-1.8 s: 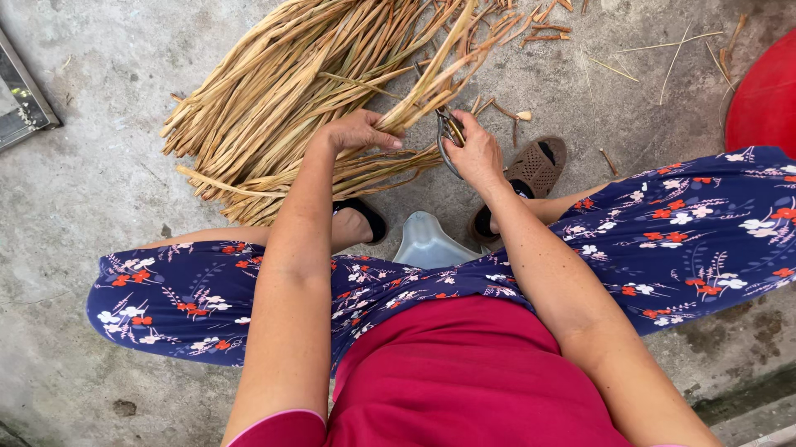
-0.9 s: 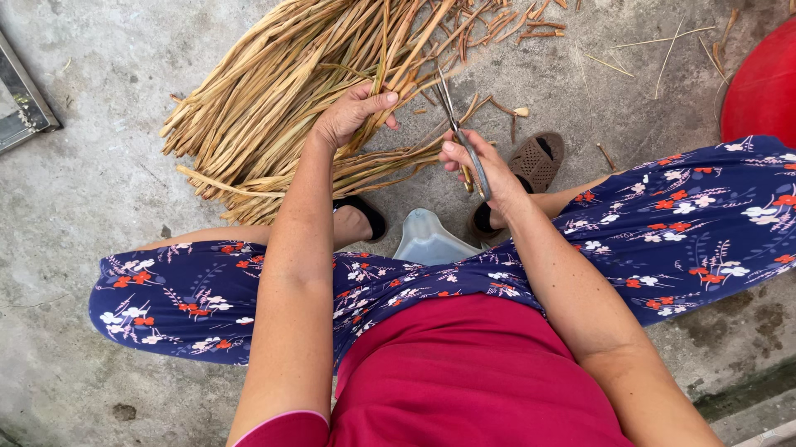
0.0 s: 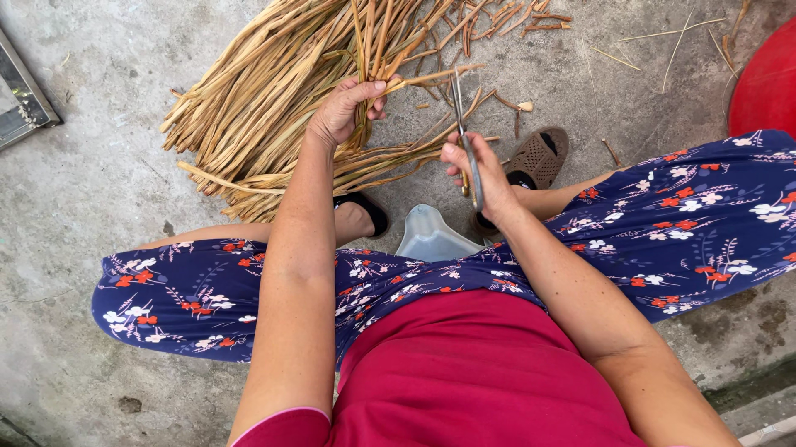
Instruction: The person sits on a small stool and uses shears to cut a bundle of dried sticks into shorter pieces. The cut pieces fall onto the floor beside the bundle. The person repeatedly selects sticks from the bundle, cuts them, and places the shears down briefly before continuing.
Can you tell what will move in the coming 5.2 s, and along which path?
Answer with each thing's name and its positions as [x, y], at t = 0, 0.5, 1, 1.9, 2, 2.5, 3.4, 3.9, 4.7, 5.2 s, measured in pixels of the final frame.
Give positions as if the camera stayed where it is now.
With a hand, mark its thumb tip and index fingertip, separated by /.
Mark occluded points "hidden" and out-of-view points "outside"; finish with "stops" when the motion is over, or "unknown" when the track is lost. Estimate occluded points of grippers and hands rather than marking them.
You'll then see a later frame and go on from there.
metal shears: [464, 137] [455, 130] [448, 131] [447, 135] [451, 135] [470, 122] [497, 105] [486, 113] [523, 89] [519, 101]
handful of dried stalks: [374, 77] [378, 82] [389, 86] [391, 82] [392, 81] [386, 104] [405, 104] [416, 111] [437, 150] [437, 155]
left hand: [382, 85]/[395, 81] [388, 92]/[397, 94] [401, 95]/[406, 99] [400, 84]/[410, 101] [400, 84]/[411, 97] [395, 101]/[404, 109] [417, 113]/[425, 112] [427, 120]/[427, 113] [422, 156]/[441, 139] [418, 160]/[441, 142]
right hand: [449, 148]/[449, 140] [446, 134]/[443, 138] [431, 157]/[453, 137] [429, 157]/[443, 143] [435, 149]/[445, 141] [463, 120]/[456, 127] [474, 113]/[483, 113] [463, 120]/[472, 120] [503, 102]/[509, 97] [497, 111]/[512, 113]

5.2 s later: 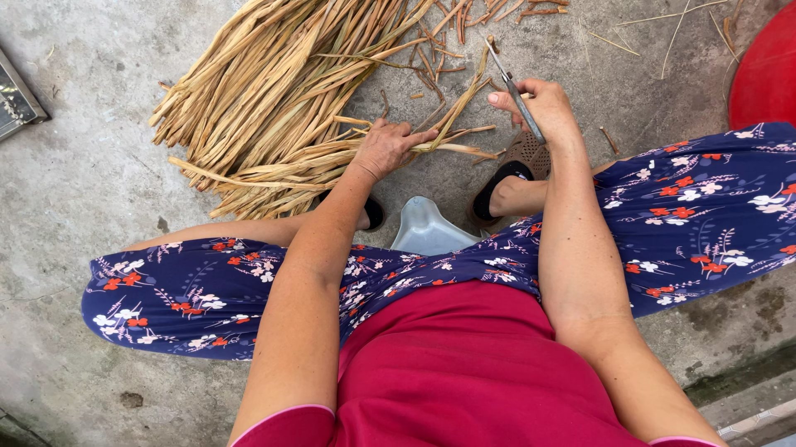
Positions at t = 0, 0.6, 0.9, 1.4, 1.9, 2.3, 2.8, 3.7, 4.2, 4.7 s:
metal shears: [514, 89] [436, 112] [422, 154] [427, 170] [430, 161] [437, 118] [409, 120] [434, 107] [424, 111] [418, 108]
handful of dried stalks: hidden hidden hidden [393, 84] [402, 78] [379, 58] [384, 72] [377, 52] [368, 54] [373, 60]
left hand: [412, 151]/[436, 132] [420, 169]/[416, 129] [362, 86]/[369, 58] [371, 95]/[367, 88] [402, 92]/[402, 92] [378, 66]/[389, 73] [390, 94]/[397, 86] [374, 50]/[392, 55] [373, 55]/[382, 61] [377, 62]/[384, 69]
right hand: [491, 99]/[506, 101] [436, 133]/[444, 105] [435, 178]/[436, 164] [434, 188]/[436, 173] [435, 178]/[436, 163] [429, 150]/[445, 115] [399, 148]/[418, 113] [418, 127]/[436, 100] [410, 133]/[432, 107] [406, 133]/[426, 106]

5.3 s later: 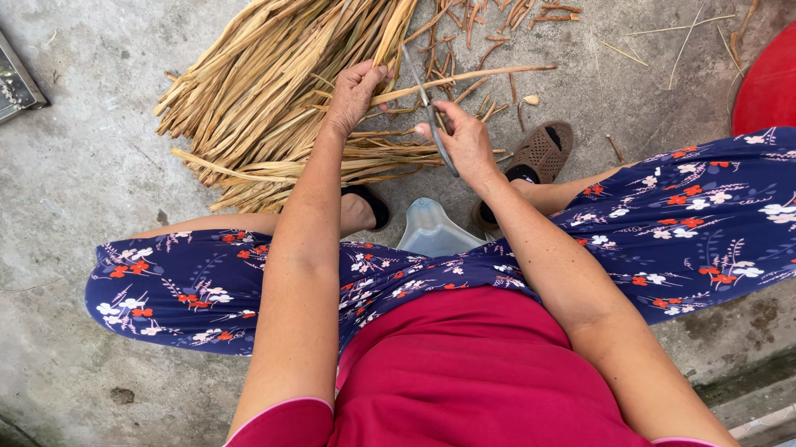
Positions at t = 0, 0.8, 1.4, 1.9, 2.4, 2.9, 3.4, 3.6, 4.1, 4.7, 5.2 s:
metal shears: [430, 109] [522, 91] [548, 77] [490, 94] [528, 82] [439, 149] [439, 186] [439, 183] [493, 95] [492, 88] [493, 76]
handful of dried stalks: [383, 67] [377, 71] [380, 76] [392, 93] [405, 95] hidden hidden hidden hidden hidden hidden
single dried stalk: hidden hidden hidden hidden hidden hidden [427, 101] [441, 87] [428, 47] [440, 62] [434, 145]
left hand: [385, 66]/[393, 74] [387, 79]/[392, 73] [391, 87]/[395, 83] [400, 109]/[406, 103] [410, 118]/[414, 111] [424, 130]/[418, 111] [418, 132]/[414, 123] [450, 110]/[441, 104] [423, 63]/[435, 56] [423, 79]/[439, 60] [429, 131]/[427, 107]
right hand: [416, 126]/[432, 106] [511, 97]/[508, 101] [527, 78]/[530, 81] [478, 97]/[478, 99] [504, 80]/[512, 78] [446, 171]/[446, 149] [439, 196]/[438, 186] [439, 187]/[440, 177] [474, 104]/[479, 104] [476, 90]/[479, 87] [472, 91]/[490, 81]

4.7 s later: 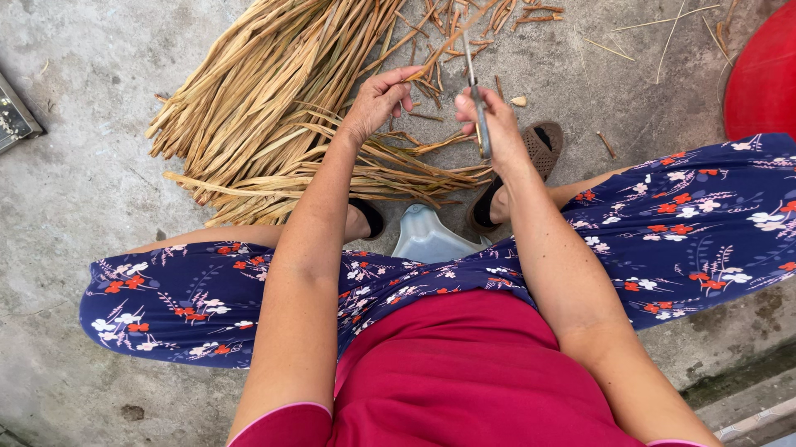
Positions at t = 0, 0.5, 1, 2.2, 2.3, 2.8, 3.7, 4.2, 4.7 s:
metal shears: [475, 93] [475, 80] [409, 192] [433, 138] [436, 124] [433, 107] [464, 107] [475, 84] [472, 81]
single dried stalk: [423, 70] [424, 150] hidden hidden hidden hidden hidden hidden hidden
handful of dried stalks: hidden hidden hidden [391, 76] [391, 74] [395, 64] [388, 78] [390, 84] [395, 97]
left hand: [407, 88]/[421, 68] [417, 136]/[415, 113] [361, 96]/[346, 64] [388, 79]/[399, 73] [387, 78]/[398, 72] [391, 81]/[398, 74] [385, 81]/[391, 73] [390, 83]/[396, 83] [406, 117]/[403, 99]
right hand: [458, 98]/[462, 92] [455, 97]/[473, 86] [419, 204]/[411, 185] [440, 167]/[445, 136] [433, 159]/[446, 119] [419, 129]/[443, 101] [448, 116]/[459, 106] [455, 100]/[465, 94] [455, 88]/[460, 89]

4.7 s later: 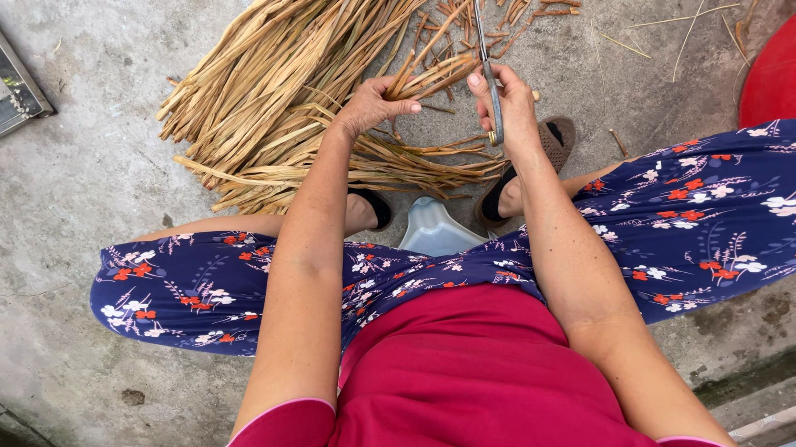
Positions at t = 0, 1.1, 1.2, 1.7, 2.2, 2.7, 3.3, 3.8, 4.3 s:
metal shears: [488, 72] [522, 72] [530, 73] [475, 92] [509, 85] [419, 189] [422, 193] [497, 100] [430, 118]
handful of dried stalks: [408, 87] [379, 71] [375, 68] [370, 68] [432, 138] hidden hidden hidden hidden
handful of dried stalks: hidden hidden hidden hidden hidden hidden [403, 81] [378, 61] [366, 60]
left hand: [418, 108]/[416, 90] [392, 81]/[390, 84] [389, 76]/[386, 82] [383, 75]/[382, 81] [417, 157]/[427, 129] [376, 86]/[357, 52] [396, 105]/[392, 82] [390, 73]/[389, 76] [380, 69]/[381, 74]
right hand: [471, 78]/[474, 80] [506, 69]/[504, 84] [514, 68]/[512, 83] [470, 89]/[461, 106] [493, 80]/[514, 63] [426, 201]/[422, 190] [429, 201]/[424, 187] [485, 96]/[493, 91] [415, 131]/[433, 110]

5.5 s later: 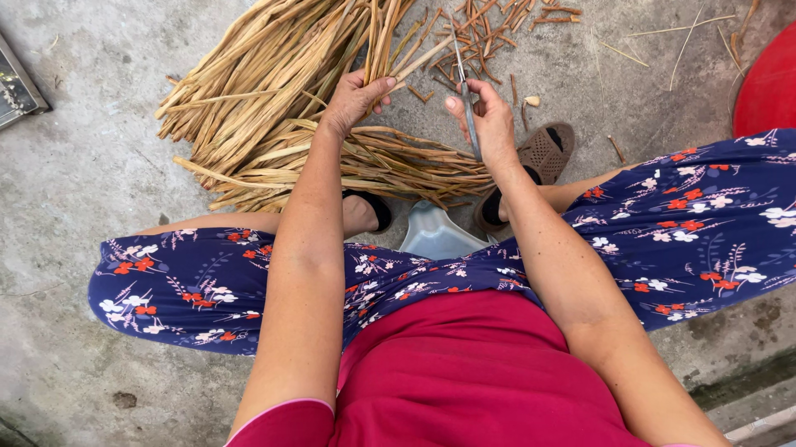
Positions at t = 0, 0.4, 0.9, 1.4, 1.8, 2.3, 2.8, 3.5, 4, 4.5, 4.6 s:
metal shears: [464, 89] [448, 110] [477, 89] [450, 113] [439, 115] [484, 85] [490, 86] [505, 73] [522, 69] [511, 82] [500, 95]
handful of dried stalks: [379, 67] [379, 65] [383, 78] [373, 80] [373, 81] [383, 83] [392, 73] [409, 86] [415, 94] [419, 101] [420, 106]
left hand: [393, 80]/[392, 85] [393, 80]/[393, 80] [396, 92]/[399, 90] [378, 98]/[390, 90] [377, 101]/[391, 95] [385, 103]/[396, 100] [398, 81]/[403, 83] [417, 96]/[421, 93] [419, 111]/[417, 96] [411, 113]/[422, 89] [409, 115]/[425, 90]
right hand: [447, 101]/[460, 90] [432, 122]/[451, 106] [460, 95]/[463, 97] [452, 106]/[441, 121] [447, 107]/[427, 123] [469, 89]/[474, 81] [467, 93]/[478, 83] [482, 75]/[487, 74] [496, 71]/[504, 67] [491, 116]/[517, 83] [483, 126]/[508, 93]

